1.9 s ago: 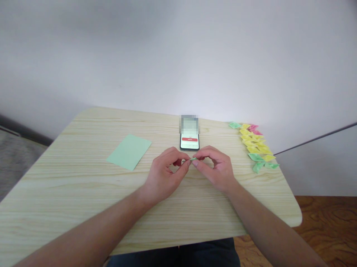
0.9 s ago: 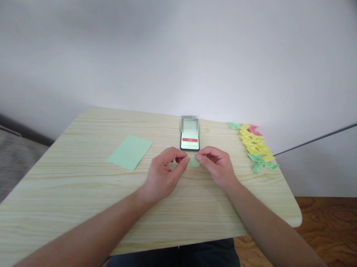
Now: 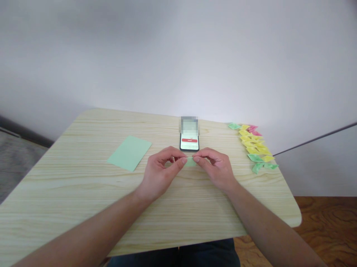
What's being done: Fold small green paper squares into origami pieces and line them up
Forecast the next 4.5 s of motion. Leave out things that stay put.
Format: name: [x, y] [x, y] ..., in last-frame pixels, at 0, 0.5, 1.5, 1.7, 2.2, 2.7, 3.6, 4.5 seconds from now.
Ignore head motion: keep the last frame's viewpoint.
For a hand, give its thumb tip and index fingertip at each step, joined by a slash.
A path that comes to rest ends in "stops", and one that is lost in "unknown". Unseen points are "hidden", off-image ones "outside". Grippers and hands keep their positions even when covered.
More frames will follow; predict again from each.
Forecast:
small folded green origami paper: [190, 162] [190, 162] [189, 163] [189, 165] [186, 164] [189, 155] [194, 165] [192, 180]
left hand: [187, 159]/[187, 160] [187, 159]/[186, 160] [186, 158]/[184, 161] [187, 160]/[184, 164] [187, 157]/[187, 155] [189, 159]/[184, 172] [184, 171]/[183, 159] [185, 185]/[186, 183]
right hand: [195, 159]/[193, 158] [196, 159]/[194, 158] [194, 160]/[193, 157] [193, 161]/[193, 162] [191, 168]/[194, 172] [193, 159]/[193, 162] [200, 165]/[200, 173] [197, 180]/[199, 186]

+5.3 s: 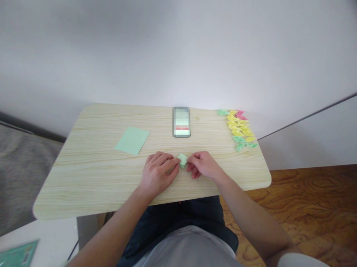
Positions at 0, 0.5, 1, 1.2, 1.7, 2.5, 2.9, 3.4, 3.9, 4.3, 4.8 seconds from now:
left hand: [177, 166]/[181, 162] [179, 165]/[181, 164] [177, 162]/[178, 162] stops
right hand: [186, 160]/[188, 165] [189, 167]/[183, 162] [187, 161]/[187, 160] [187, 159]/[188, 161] [187, 157]/[189, 159] [184, 157]/[187, 158] [184, 156]/[187, 157] [185, 157]/[188, 155] [188, 156]/[186, 157] [184, 158]/[187, 157] [188, 158]/[186, 157]

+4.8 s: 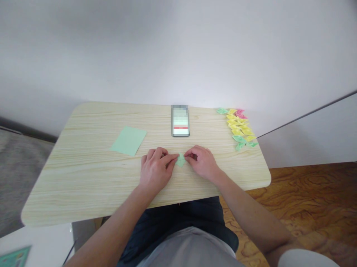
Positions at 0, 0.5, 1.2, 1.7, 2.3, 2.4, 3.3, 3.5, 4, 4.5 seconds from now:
small folded green origami paper: [181, 159] [180, 160] [181, 159] [184, 152] [183, 159] stops
left hand: [176, 160]/[178, 156] [177, 166]/[179, 155] [175, 161]/[178, 156] [182, 153]/[178, 151] [176, 160]/[182, 157] stops

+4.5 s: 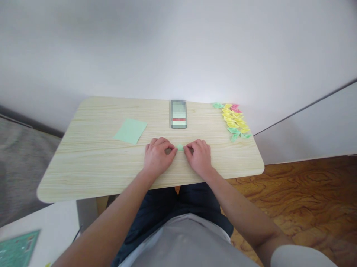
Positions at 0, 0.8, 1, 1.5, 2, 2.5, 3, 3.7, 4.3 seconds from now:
small folded green origami paper: [180, 148] [180, 148] [180, 149] [179, 147] [177, 139] [174, 126] [175, 129] [176, 130] [179, 132]
left hand: [175, 149]/[174, 151] [175, 149]/[179, 146] [174, 149]/[179, 147] [173, 150]/[181, 144] [176, 137]/[176, 137] [173, 126]/[172, 124] [173, 126]/[173, 125] [173, 127]/[174, 126] [177, 134]/[179, 127]
right hand: [185, 148]/[187, 150] [185, 150]/[185, 149] [187, 150]/[185, 149] [186, 146]/[186, 145] [184, 135]/[181, 136] [175, 127]/[174, 126] [176, 128]/[176, 131] [177, 130]/[176, 132] [176, 130]/[178, 133]

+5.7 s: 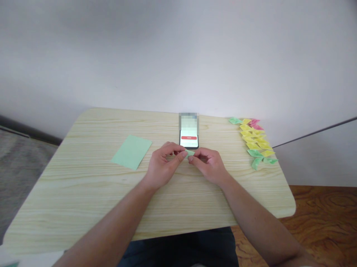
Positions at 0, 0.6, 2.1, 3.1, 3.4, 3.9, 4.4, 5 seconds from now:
left hand: [187, 154]/[187, 153] [188, 157]/[191, 158] [186, 158]/[188, 159] [182, 158]/[185, 159] [183, 158]/[185, 160] [180, 155]/[183, 155] [183, 156]/[184, 152] [182, 162]/[186, 162]
right hand: [189, 159]/[192, 162] [194, 158]/[192, 158] [198, 159]/[195, 159] [193, 162]/[188, 160] [192, 162]/[188, 160] [194, 160]/[191, 158] [194, 161]/[192, 159] [194, 163]/[190, 161]

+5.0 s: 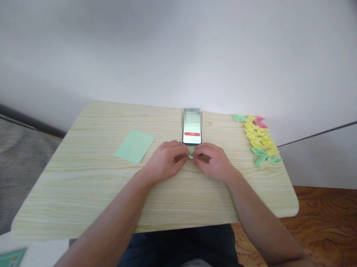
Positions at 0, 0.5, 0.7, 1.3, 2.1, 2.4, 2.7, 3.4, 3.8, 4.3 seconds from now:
left hand: [185, 158]/[189, 158] [188, 157]/[188, 156] [189, 156]/[188, 154] [191, 154]/[187, 152] [191, 152]/[188, 151] [190, 152]/[188, 150] [190, 151]/[188, 150] [190, 150]/[186, 148] [185, 144]/[184, 146] [189, 147]/[189, 150]
right hand: [196, 160]/[192, 157] [194, 157]/[193, 157] [195, 156]/[194, 154] [194, 155]/[197, 150] [195, 154]/[196, 149] [196, 153]/[197, 151] [195, 154]/[195, 154] [198, 150]/[195, 155] [199, 148]/[196, 153] [194, 156]/[194, 154]

